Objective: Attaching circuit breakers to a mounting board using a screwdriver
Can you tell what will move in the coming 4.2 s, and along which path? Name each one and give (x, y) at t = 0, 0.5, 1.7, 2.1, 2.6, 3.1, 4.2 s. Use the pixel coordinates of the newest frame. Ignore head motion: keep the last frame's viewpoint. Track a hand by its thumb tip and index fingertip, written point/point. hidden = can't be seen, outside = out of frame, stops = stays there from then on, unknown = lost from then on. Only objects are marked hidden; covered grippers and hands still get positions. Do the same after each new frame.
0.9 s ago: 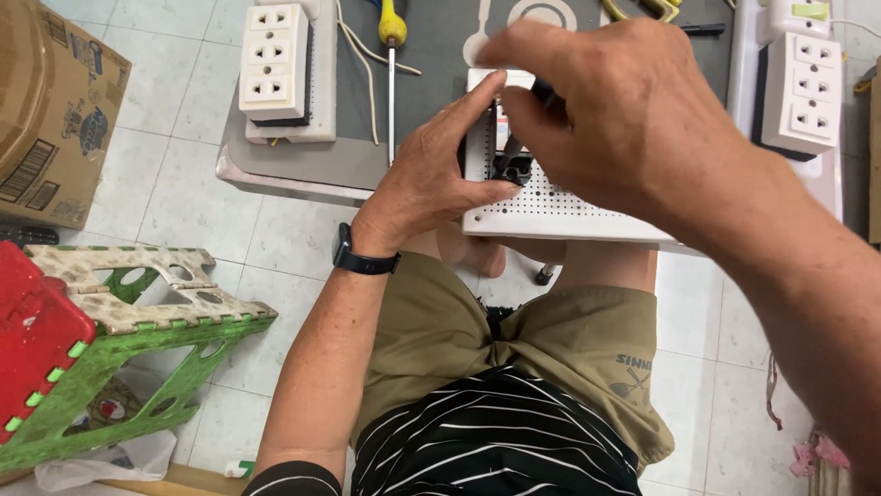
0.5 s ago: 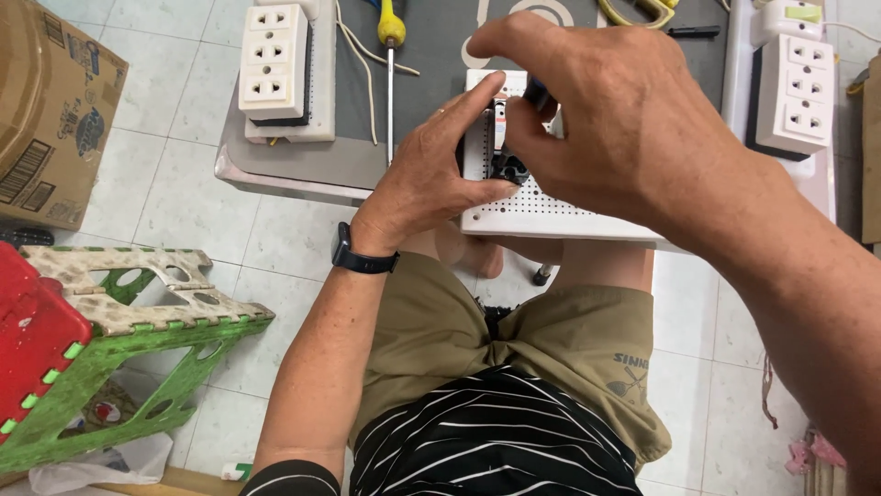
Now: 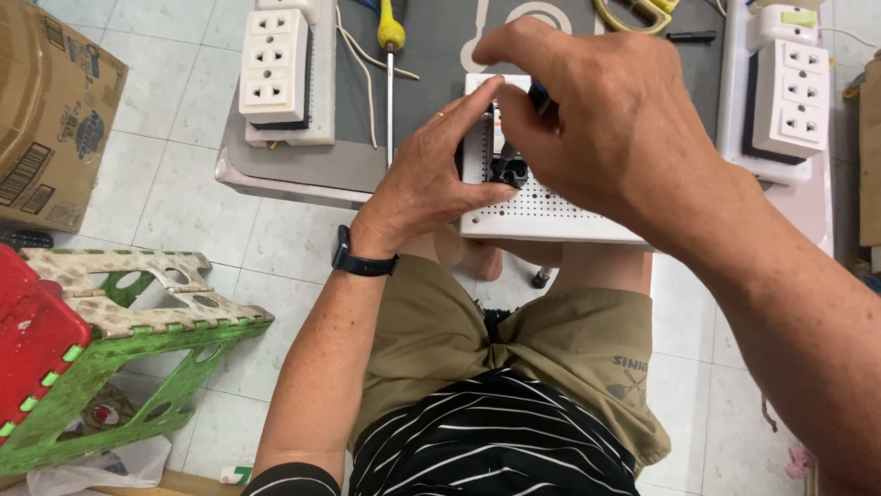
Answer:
right hand: (521, 87)/(484, 56) (518, 96)/(478, 60) (532, 99)/(480, 56) (532, 97)/(485, 62) (508, 77)/(500, 75) (510, 87)/(488, 63) (523, 96)/(493, 72)

